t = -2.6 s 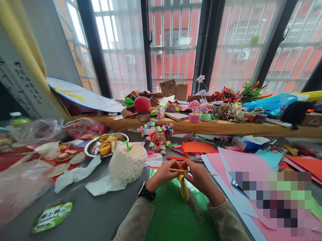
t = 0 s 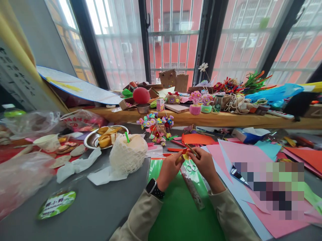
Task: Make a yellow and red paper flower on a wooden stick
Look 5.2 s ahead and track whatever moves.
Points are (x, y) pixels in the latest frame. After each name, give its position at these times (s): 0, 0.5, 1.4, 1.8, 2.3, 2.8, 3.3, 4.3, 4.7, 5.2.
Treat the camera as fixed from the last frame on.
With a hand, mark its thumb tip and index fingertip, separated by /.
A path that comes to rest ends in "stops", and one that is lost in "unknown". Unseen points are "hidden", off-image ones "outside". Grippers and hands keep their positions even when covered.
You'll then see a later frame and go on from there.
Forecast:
thin wooden stick: (195, 153) (199, 159) (196, 156) (194, 157) (194, 156) (195, 157) (194, 158) (194, 157) (193, 161) (194, 157)
left hand: (184, 160)/(184, 151) (184, 159)/(186, 156) (184, 160)/(186, 157) (182, 161)/(185, 159) (183, 159)/(186, 158) (184, 157)/(186, 157) (184, 158)/(186, 158) (185, 156)/(184, 156) (185, 157)/(184, 157) (184, 158)/(186, 158)

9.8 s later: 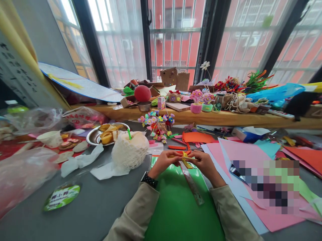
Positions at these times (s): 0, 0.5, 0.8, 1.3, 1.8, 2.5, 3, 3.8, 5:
yellow and red paper flower: (185, 157) (185, 158) (184, 156) (186, 157) (186, 158) (181, 152) stops
left hand: (183, 158)/(182, 157) (182, 160)/(182, 159) (182, 160)/(182, 160) (183, 158)/(183, 158) (182, 158)/(183, 159) (184, 156)/(170, 138) (182, 155)/(179, 152) (183, 158)/(183, 156) (187, 161)/(186, 157)
right hand: (186, 159)/(187, 160) (185, 160)/(187, 162) (184, 160)/(187, 162) (187, 159)/(188, 159) (188, 160)/(186, 160) (185, 156)/(184, 155) (185, 158)/(183, 154) (186, 158)/(187, 158) (187, 156)/(187, 159)

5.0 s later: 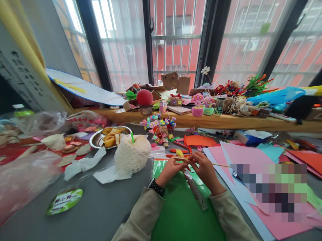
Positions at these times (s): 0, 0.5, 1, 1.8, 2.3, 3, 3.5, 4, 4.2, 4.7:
left hand: (190, 165)/(188, 160) (187, 160)/(185, 159) (187, 161)/(185, 161) (188, 163)/(188, 161) (189, 165)/(187, 152) (188, 164)/(188, 162) (187, 162)/(180, 143) (186, 163)/(182, 146) stops

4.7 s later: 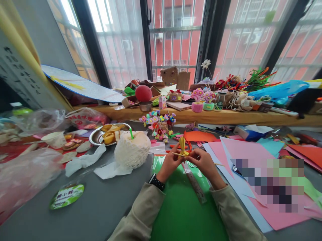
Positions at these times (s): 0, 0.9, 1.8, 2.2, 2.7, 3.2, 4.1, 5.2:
left hand: (186, 158)/(181, 142) (186, 157)/(184, 151) (187, 159)/(184, 151) (187, 158)/(185, 153) (186, 157)/(184, 152) (184, 154)/(184, 150) (183, 153)/(183, 148) (184, 156)/(187, 152)
right hand: (185, 157)/(191, 159) (188, 154)/(187, 154) (188, 154)/(187, 154) (189, 154)/(188, 155) (190, 154)/(188, 154) (185, 157)/(187, 155) (187, 160)/(186, 155) (189, 160)/(190, 159)

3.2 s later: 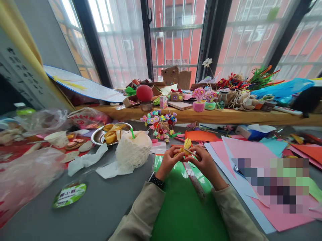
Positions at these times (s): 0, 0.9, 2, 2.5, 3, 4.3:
left hand: (185, 154)/(185, 150) (184, 153)/(185, 148) (185, 156)/(189, 152) (185, 157)/(189, 152) (186, 157)/(186, 148) (182, 151)/(178, 141)
right hand: (186, 157)/(188, 155) (189, 160)/(188, 155) (190, 160)/(191, 159) (191, 160)/(192, 161) (191, 159)/(189, 157) (187, 157)/(189, 158)

